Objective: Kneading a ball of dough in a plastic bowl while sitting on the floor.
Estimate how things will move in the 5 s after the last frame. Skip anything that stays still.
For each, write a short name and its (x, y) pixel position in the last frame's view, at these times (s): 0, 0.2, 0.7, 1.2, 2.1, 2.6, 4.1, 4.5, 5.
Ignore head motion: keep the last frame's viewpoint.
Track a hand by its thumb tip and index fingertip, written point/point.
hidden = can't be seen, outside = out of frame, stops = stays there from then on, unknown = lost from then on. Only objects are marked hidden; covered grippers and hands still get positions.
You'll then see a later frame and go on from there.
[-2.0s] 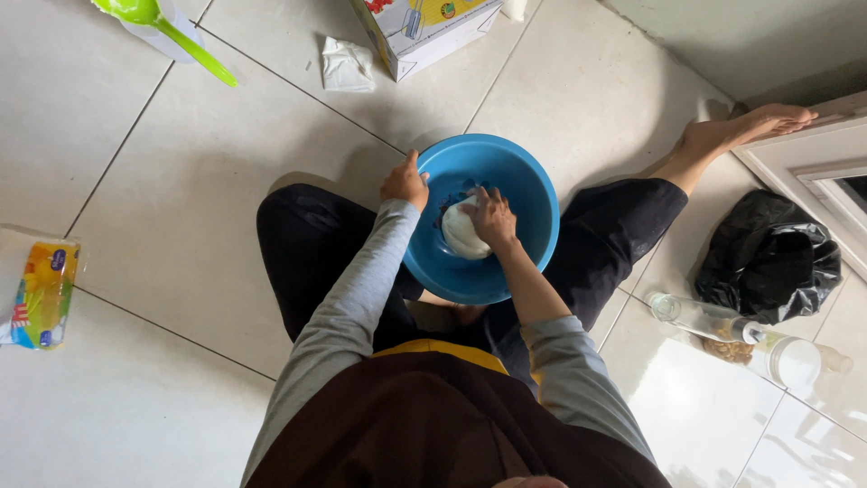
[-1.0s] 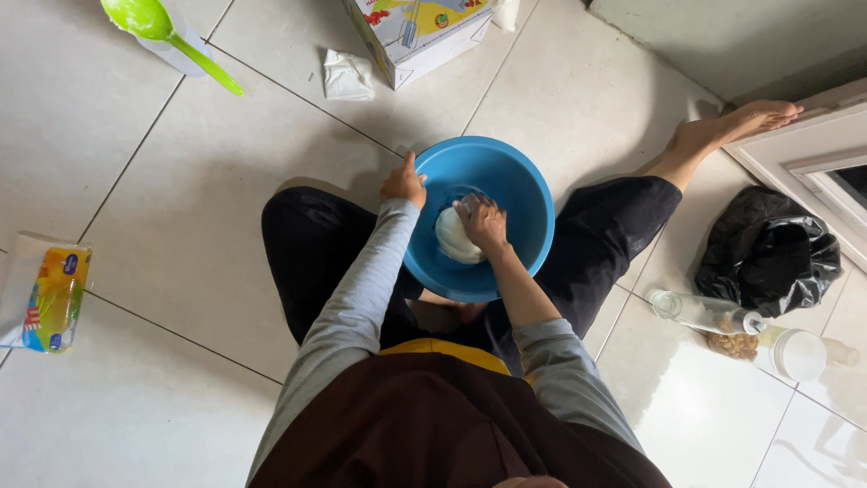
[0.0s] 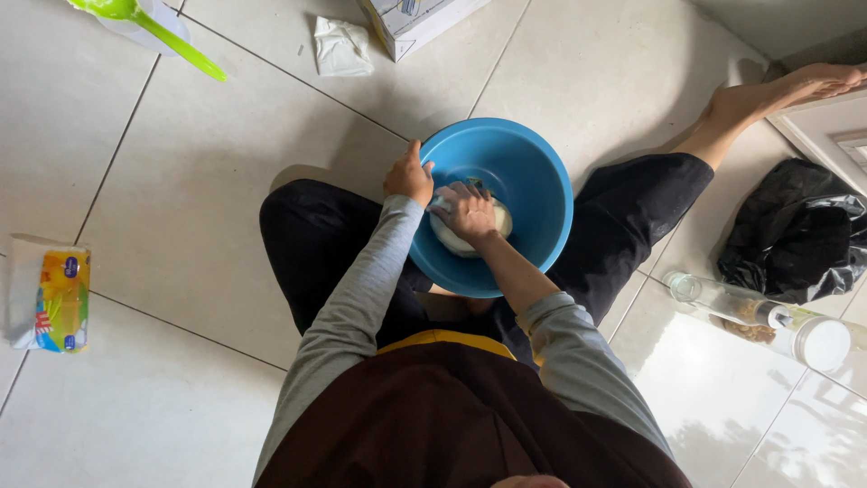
ball of white dough: (469, 222) (467, 216) (471, 226) (480, 242) (466, 216) (467, 222) (470, 213) stops
left hand: (429, 162)/(417, 146) (430, 162)/(416, 146) (429, 162)/(416, 142) (428, 163)/(414, 145) (427, 174)/(416, 156) stops
right hand: (431, 211)/(440, 195) (434, 181)/(445, 173) (439, 205)/(445, 192) (478, 271)/(477, 266) (462, 183)/(453, 184) (471, 227)/(506, 213) (449, 244)/(441, 231) (453, 249)/(447, 239) (502, 185)/(509, 176)

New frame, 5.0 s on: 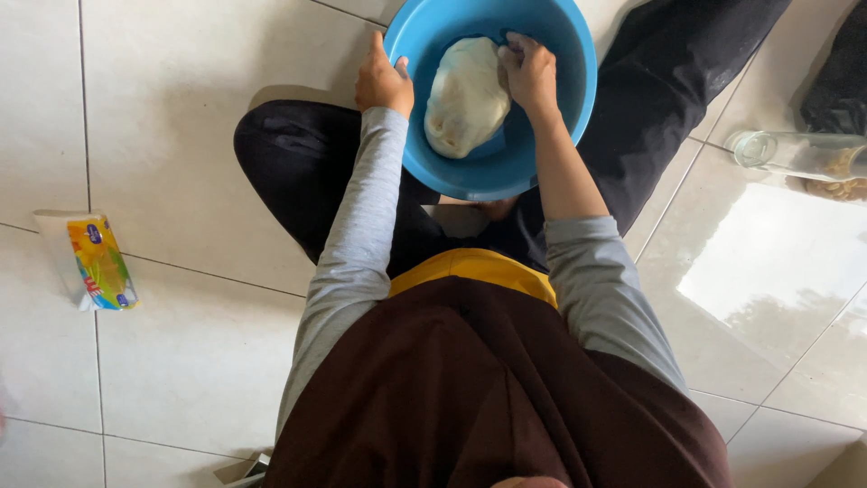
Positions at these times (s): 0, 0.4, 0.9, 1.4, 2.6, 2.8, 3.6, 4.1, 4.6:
ball of white dough: (467, 98) (469, 104) (459, 123) (460, 125) (462, 149) (465, 164) (463, 128) (463, 147) (509, 143)
left hand: (399, 60)/(381, 39) (401, 51)/(381, 28) (398, 53)/(381, 35) (400, 59)/(387, 37) (404, 73)/(392, 48) stops
right hand: (503, 50)/(512, 34) (487, 26)/(476, 61) (430, 125)/(428, 106) (425, 133)/(433, 97) (432, 154)/(440, 121) (463, 186)/(453, 176) (425, 120)/(428, 91) (453, 166)/(438, 134) (549, 153)/(558, 129)

